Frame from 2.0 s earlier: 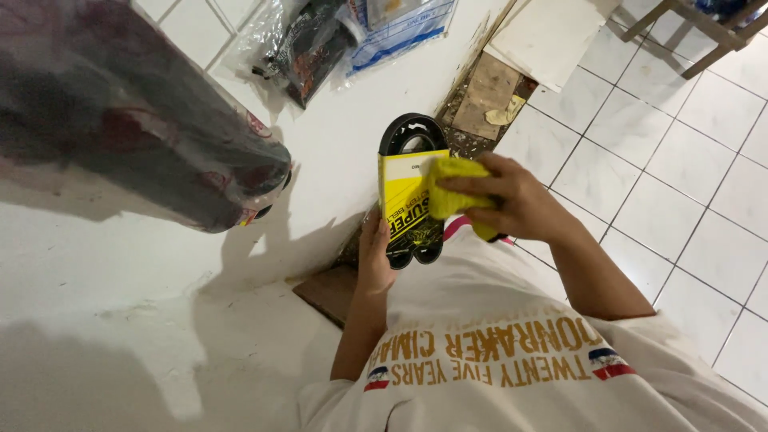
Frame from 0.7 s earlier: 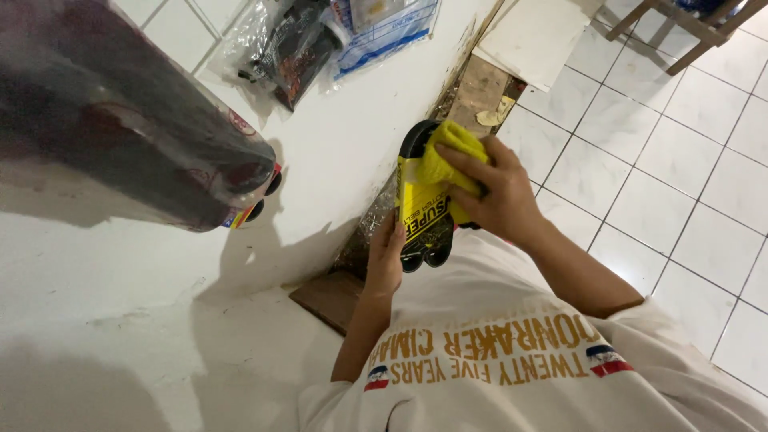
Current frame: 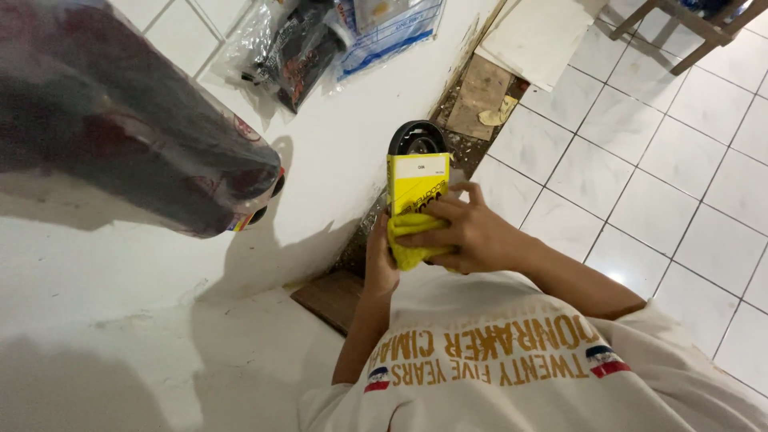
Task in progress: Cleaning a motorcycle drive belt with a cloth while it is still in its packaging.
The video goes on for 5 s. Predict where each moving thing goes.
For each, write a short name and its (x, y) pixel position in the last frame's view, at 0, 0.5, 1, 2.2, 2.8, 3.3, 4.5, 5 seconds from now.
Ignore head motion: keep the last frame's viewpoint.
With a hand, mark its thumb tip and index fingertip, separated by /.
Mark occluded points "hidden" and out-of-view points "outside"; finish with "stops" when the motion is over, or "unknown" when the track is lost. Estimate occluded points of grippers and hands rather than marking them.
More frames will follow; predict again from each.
black drive belt in yellow cardboard sleeve: (419, 196) (419, 197) (421, 198) (422, 203) (417, 201) (418, 204) (416, 224) (434, 245)
yellow cleaning cloth: (418, 239) (420, 246) (417, 245) (435, 180) (429, 201) (463, 164) (456, 197) (475, 182)
left hand: (378, 220)/(402, 203) (382, 221)/(403, 205) (379, 223)/(404, 212) (388, 226)/(404, 214) (382, 225)/(399, 212) (378, 229)/(403, 214) (393, 226)/(403, 210) (409, 240)/(417, 228)
right hand: (434, 265)/(406, 245) (436, 270)/(407, 249) (432, 270)/(405, 250) (431, 207)/(422, 164) (430, 226)/(411, 189) (460, 175)/(461, 140) (465, 223)/(449, 182) (464, 159)/(440, 168)

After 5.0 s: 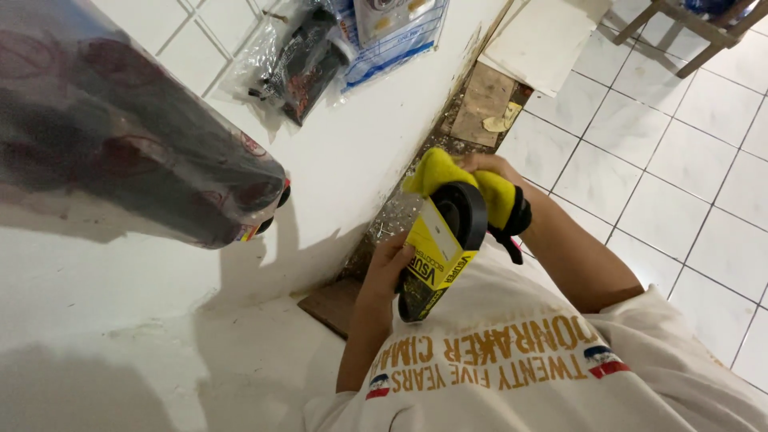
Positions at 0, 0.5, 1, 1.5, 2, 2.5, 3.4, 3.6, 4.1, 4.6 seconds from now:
black drive belt in yellow cardboard sleeve: (437, 252) (431, 244) (422, 235) (446, 263) (446, 254) (429, 231) (409, 198) (394, 193) (395, 196) (394, 204)
yellow cleaning cloth: (474, 190) (473, 185) (461, 192) (482, 196) (495, 186) (478, 190) (428, 221) (424, 230) (430, 235) (441, 208)
left hand: (412, 248)/(419, 235) (403, 239)/(418, 229) (397, 235)/(407, 222) (416, 254)/(425, 237) (411, 244)/(413, 234) (401, 230)/(415, 221) (392, 219)/(417, 211) (381, 215)/(407, 206) (382, 219)/(405, 208) (392, 216)/(410, 201)
right hand: (462, 167)/(439, 176) (477, 178)/(455, 160) (468, 205)/(446, 166) (474, 177)/(444, 185) (497, 169)/(461, 168) (480, 206)/(473, 170) (433, 235)/(416, 201) (428, 252)/(413, 219) (437, 258)/(419, 228) (438, 231)/(433, 201)

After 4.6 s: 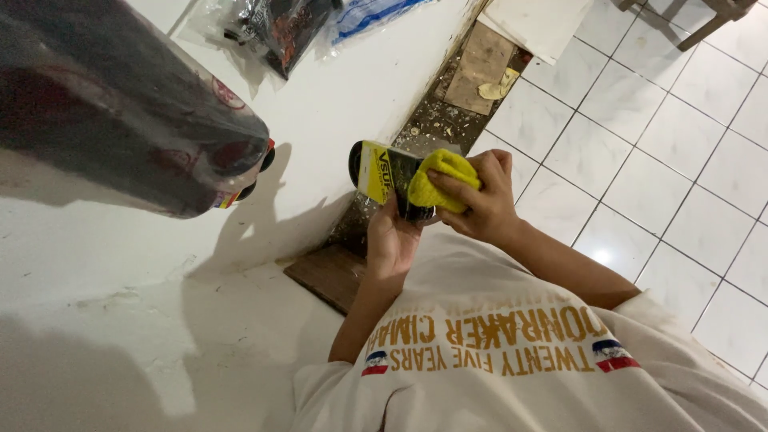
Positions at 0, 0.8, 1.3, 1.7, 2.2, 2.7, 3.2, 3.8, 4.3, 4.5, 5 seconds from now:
black drive belt in yellow cardboard sleeve: (390, 176) (440, 186) (458, 224) (469, 239) (470, 233) (439, 221) (425, 203) (388, 185) (402, 185) (408, 187) (399, 181)
yellow cleaning cloth: (442, 182) (477, 153) (508, 150) (503, 166) (496, 164) (486, 161) (478, 159) (427, 251) (435, 219) (436, 234) (437, 242)
left hand: (388, 189)/(407, 173) (433, 220)/(421, 184) (428, 246)/(436, 203) (436, 251)/(453, 211) (454, 264)/(439, 197) (429, 253)/(450, 209) (385, 204)/(417, 200) (360, 190)/(389, 184) (378, 190)/(409, 188) (380, 188)/(413, 191) (373, 184)/(405, 184)
right hand: (436, 207)/(433, 174) (475, 163)/(464, 132) (514, 132)/(493, 113) (490, 145)/(457, 156) (495, 173)/(481, 162) (483, 136)/(452, 137) (482, 148)/(466, 119) (444, 271)/(408, 251) (444, 244)/(416, 212) (449, 258)/(418, 233) (455, 264)/(421, 244)

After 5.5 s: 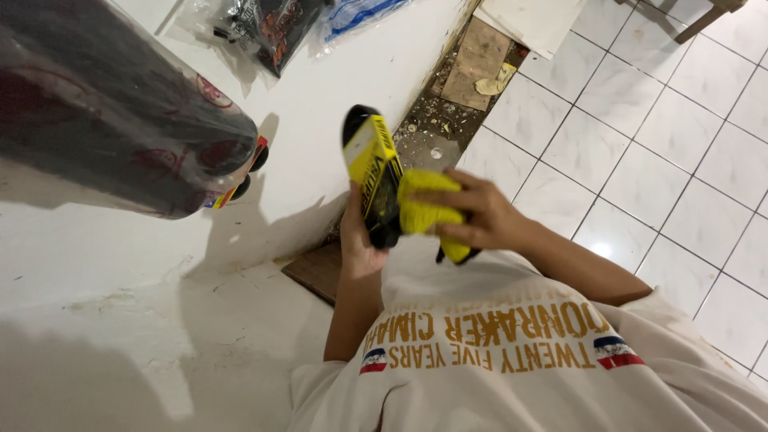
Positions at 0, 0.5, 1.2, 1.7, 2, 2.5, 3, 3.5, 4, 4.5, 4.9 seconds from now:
black drive belt in yellow cardboard sleeve: (373, 174) (369, 177) (378, 181) (387, 182) (382, 182) (375, 180) (386, 179) (401, 182) (377, 180) (381, 176) (393, 181)
yellow cleaning cloth: (432, 208) (429, 197) (462, 189) (456, 183) (440, 183) (432, 187) (462, 190) (456, 173) (438, 193) (458, 173) (477, 176)
left hand: (355, 184)/(382, 178) (359, 191)/(379, 176) (374, 195)/(384, 178) (380, 193)/(399, 186) (371, 191)/(389, 178) (370, 189)/(390, 177) (382, 195)/(395, 182) (386, 194)/(407, 187) (367, 191)/(384, 178) (382, 196)/(385, 175) (377, 200)/(379, 172)
right hand: (431, 232)/(414, 195) (428, 215)/(412, 192) (449, 181)/(430, 163) (456, 196)/(433, 167) (436, 208)/(422, 172) (424, 198)/(415, 182) (458, 169)/(435, 168) (458, 178)/(439, 159) (438, 223)/(420, 198) (460, 172)/(446, 150) (481, 184)/(468, 151)

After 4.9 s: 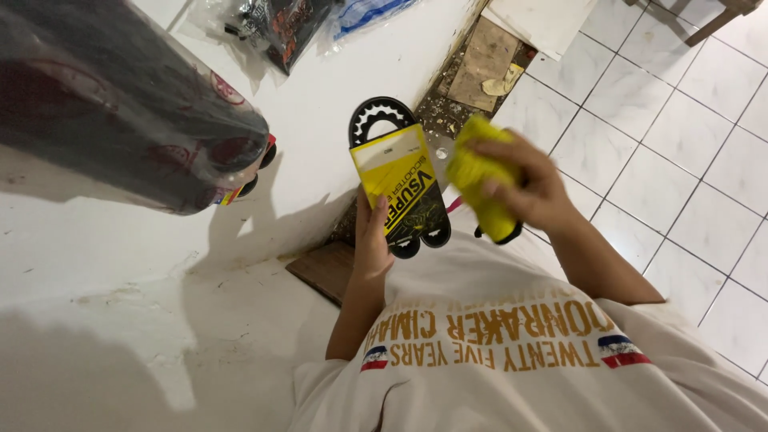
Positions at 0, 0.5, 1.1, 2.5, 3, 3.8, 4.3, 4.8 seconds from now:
black drive belt in yellow cardboard sleeve: (398, 180) (410, 182) (398, 176) (423, 194) (425, 190) (421, 194) (422, 194) (398, 183)
yellow cleaning cloth: (485, 176) (449, 171) (416, 228) (426, 170) (426, 175) (451, 154) (458, 140) (446, 175)
left hand: (382, 198)/(384, 171) (385, 203)/(413, 175) (363, 194)/(407, 179) (395, 200)/(429, 195) (389, 196)/(422, 189) (390, 198)/(418, 185) (389, 201)/(415, 186) (363, 195)/(396, 194)
right hand: (489, 185)/(476, 151) (444, 197)/(427, 174) (430, 244)/(409, 233) (433, 194)/(420, 171) (437, 201)/(418, 188) (446, 164)/(442, 130) (456, 144)/(454, 114) (449, 189)/(440, 162)

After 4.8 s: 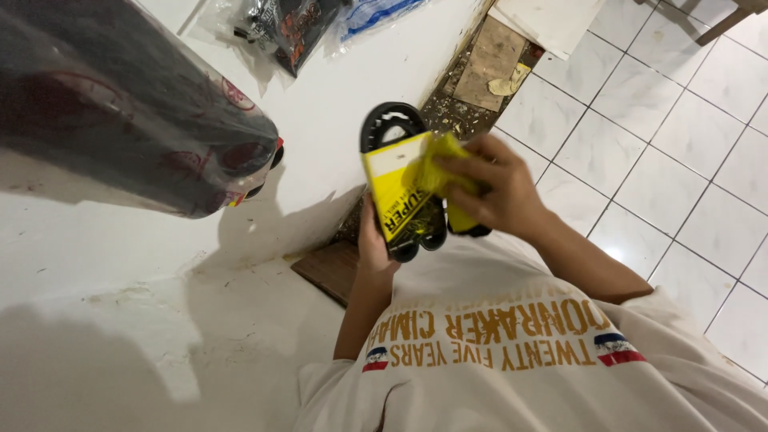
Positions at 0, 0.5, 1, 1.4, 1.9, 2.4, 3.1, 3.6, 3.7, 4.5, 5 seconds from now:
black drive belt in yellow cardboard sleeve: (402, 184) (412, 182) (412, 179) (422, 186) (424, 187) (424, 189) (423, 187) (428, 191) (428, 187) (425, 192) (420, 189)
yellow cleaning cloth: (450, 176) (443, 158) (417, 213) (446, 181) (451, 161) (451, 163) (448, 161) (433, 172) (418, 201) (454, 165) (456, 169)
left hand: (367, 195)/(401, 195) (374, 193)/(419, 189) (372, 190)/(414, 179) (382, 197)/(415, 188) (383, 199)/(413, 185) (396, 204)/(419, 184) (424, 237)/(413, 180) (424, 241)/(415, 180) (421, 238)/(416, 191) (422, 242)/(411, 183) (416, 236)/(409, 188)
right hand: (453, 191)/(444, 164) (450, 175)/(435, 156) (414, 239)/(399, 215) (428, 192)/(436, 168) (440, 156)/(459, 146) (440, 158)/(465, 157) (435, 158)/(455, 152) (419, 186)/(439, 168) (405, 221)/(415, 201) (443, 161)/(461, 153) (445, 163)/(460, 154)

